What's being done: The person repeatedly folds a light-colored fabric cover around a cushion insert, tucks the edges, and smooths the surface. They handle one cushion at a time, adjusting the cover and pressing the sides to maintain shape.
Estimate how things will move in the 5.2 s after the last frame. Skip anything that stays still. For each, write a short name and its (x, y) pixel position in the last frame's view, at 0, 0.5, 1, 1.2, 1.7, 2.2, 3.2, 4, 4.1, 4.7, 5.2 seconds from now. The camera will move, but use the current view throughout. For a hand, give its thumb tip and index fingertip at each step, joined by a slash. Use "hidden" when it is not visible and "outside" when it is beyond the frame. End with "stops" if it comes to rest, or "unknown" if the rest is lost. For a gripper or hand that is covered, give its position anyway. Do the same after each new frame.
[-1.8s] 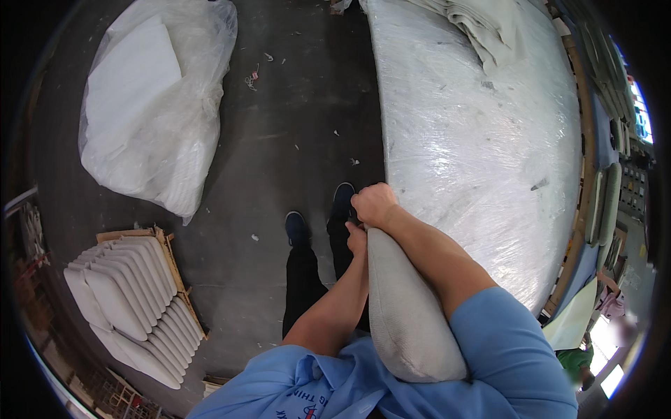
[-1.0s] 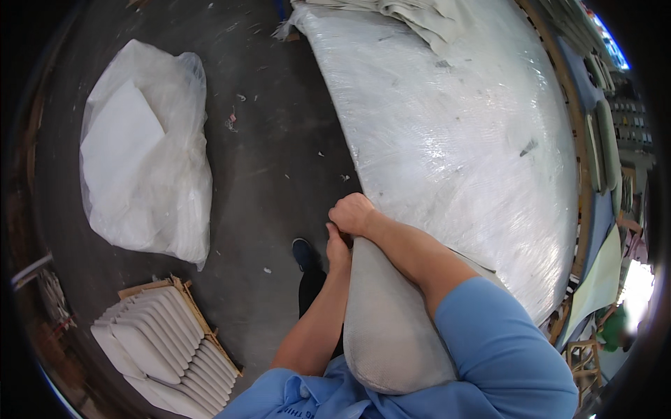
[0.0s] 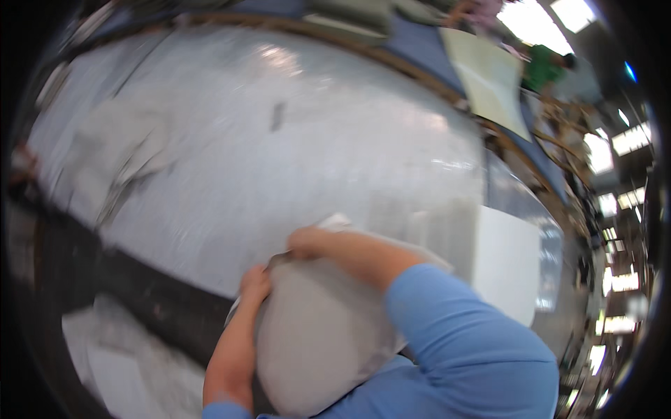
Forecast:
cushion in light grey fabric cover: (325, 330) (322, 308) (321, 304) (325, 303) (321, 316) (324, 315) (334, 309) (327, 304) (319, 301) (312, 291) (328, 306)
left hand: (265, 269)/(263, 271) (255, 262)/(253, 264) (254, 261)/(252, 263) (255, 260)/(253, 264) (245, 291)/(242, 292) (241, 284)/(239, 289) (243, 281)/(241, 286) (239, 323)/(233, 321) (233, 325)/(241, 320) (238, 314)/(243, 306) (196, 328)/(199, 319)
right hand: (291, 256)/(294, 253) (275, 241)/(277, 243) (268, 238)/(272, 239) (268, 238)/(273, 239) (313, 235)/(314, 229) (309, 225)/(309, 225) (316, 216)/(321, 215) (350, 185)/(346, 187) (385, 184)/(377, 187) (355, 323)/(384, 294) (374, 327)/(399, 318)

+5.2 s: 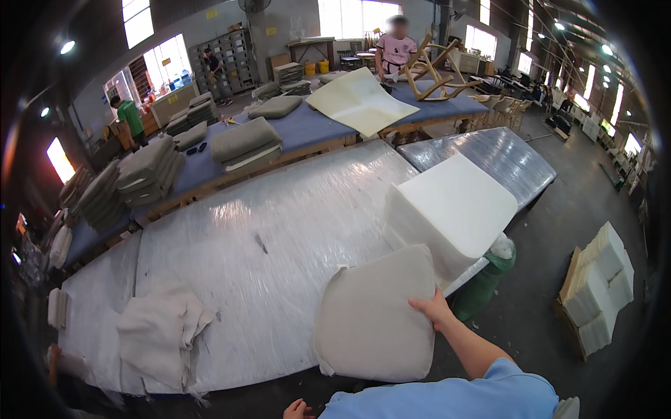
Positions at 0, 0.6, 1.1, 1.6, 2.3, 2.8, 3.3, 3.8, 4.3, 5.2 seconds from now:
cushion in light grey fabric cover: (375, 314) (351, 304) (333, 336) (324, 318) (345, 342) (358, 354) (345, 363) (342, 357) (348, 351) (356, 358)
left hand: (306, 400)/(305, 397) (299, 330)/(290, 320) (244, 343)/(258, 336) (241, 311)/(260, 308) (330, 328)/(331, 327) (320, 319)/(318, 320) (323, 308)/(320, 311) (333, 318)/(328, 321) (332, 309)/(327, 318) (319, 319)/(311, 326)
right hand: (409, 300)/(426, 286) (366, 298)/(369, 270) (370, 333)/(351, 308) (381, 314)/(370, 293) (382, 368)/(350, 338) (371, 319)/(366, 311) (348, 319)/(351, 318) (361, 314)/(367, 320) (360, 309)/(363, 314) (372, 313)/(378, 319)

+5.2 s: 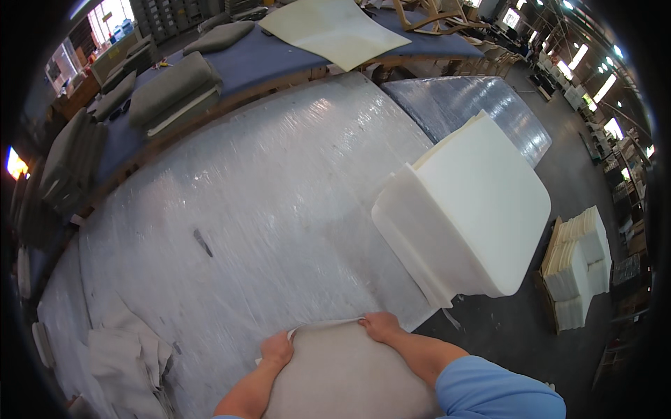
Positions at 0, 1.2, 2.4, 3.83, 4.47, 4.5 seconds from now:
cushion in light grey fabric cover: (346, 377) (344, 376) (344, 386) (328, 392) (333, 394) (333, 395)
left hand: (294, 333)/(285, 339) (293, 329)/(285, 337) (257, 377)/(260, 372) (290, 329)/(283, 328) (302, 333)/(299, 332) (302, 331)/(299, 331)
right hand: (359, 320)/(366, 323) (357, 320)/(364, 321) (420, 335)/(413, 330) (340, 325)/(338, 316) (338, 312)/(340, 316) (338, 311)/(340, 315)

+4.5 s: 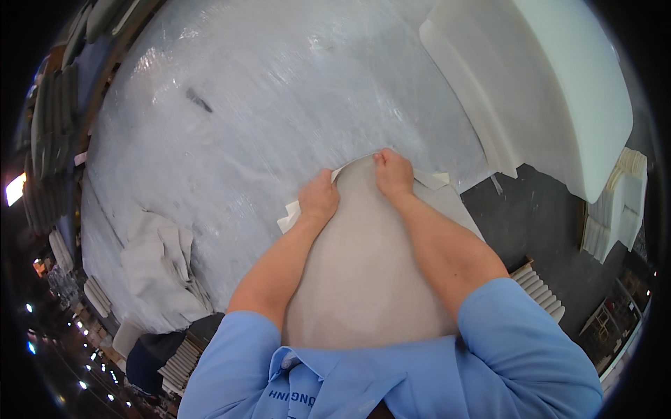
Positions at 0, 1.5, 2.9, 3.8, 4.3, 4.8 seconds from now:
cushion in light grey fabric cover: (367, 262) (373, 252) (390, 245) (332, 240) (333, 248) (328, 257)
left hand: (332, 181)/(328, 181) (222, 241)/(247, 233) (339, 327)/(377, 295) (410, 208)/(411, 204) (421, 211)/(415, 207) (427, 217)/(421, 213)
right hand: (376, 154)/(378, 160) (488, 250)/(466, 250) (422, 218)/(421, 214) (413, 227)/(396, 214) (417, 222)/(394, 217) (405, 224)/(384, 218)

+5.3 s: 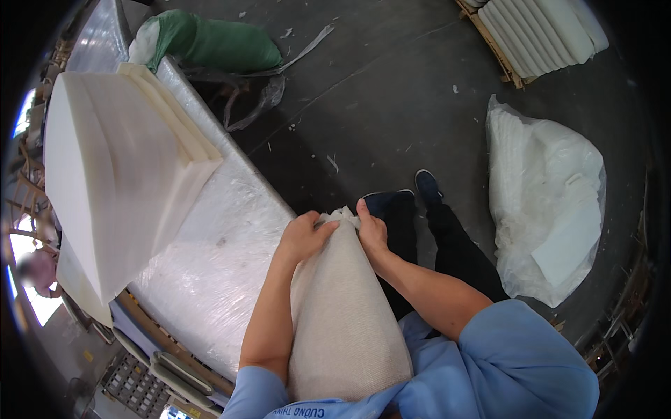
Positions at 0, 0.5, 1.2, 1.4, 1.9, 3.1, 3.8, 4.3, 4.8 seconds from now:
cushion in light grey fabric cover: (346, 316) (342, 315) (362, 318) (345, 317) (332, 321) (354, 321) (341, 315) (319, 320) (327, 320)
left hand: (326, 213)/(319, 222) (336, 196)/(331, 207) (342, 184)/(334, 195) (341, 188)/(331, 200) (336, 211)/(329, 220) (343, 205)/(335, 212) (333, 203)/(329, 211) (318, 259)/(316, 240) (332, 265)/(333, 244)
right hand: (362, 201)/(352, 224) (356, 209)/(355, 226) (353, 210)/(354, 221) (353, 210)/(351, 223) (345, 207)/(343, 220) (345, 206)/(345, 209) (346, 197)/(348, 207) (347, 238)/(332, 246) (355, 245)/(343, 251)

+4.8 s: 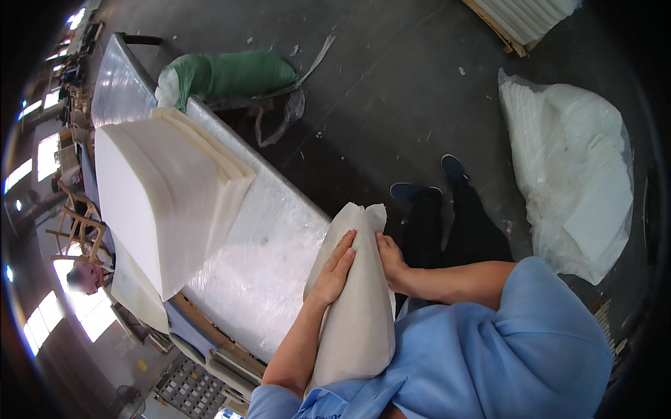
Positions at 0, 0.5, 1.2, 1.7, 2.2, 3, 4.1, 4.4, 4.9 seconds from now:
cushion in light grey fabric cover: (354, 299) (346, 300) (280, 332) (268, 330) (256, 350) (249, 348) (249, 329) (240, 341) (235, 362)
left hand: (351, 249)/(353, 232) (317, 235)/(320, 222) (236, 354)/(223, 337) (219, 341)/(209, 325) (180, 356)/(175, 327) (192, 349)/(189, 326) (166, 321)/(171, 301) (215, 348)/(206, 326) (253, 374)/(238, 348)
right hand: (378, 232)/(369, 239) (345, 221)/(331, 238) (221, 309)/(223, 302) (179, 326)/(176, 316) (176, 337)/(179, 323) (193, 334)/(181, 313) (167, 304)/(165, 290) (198, 323)/(188, 297) (234, 382)/(212, 348)

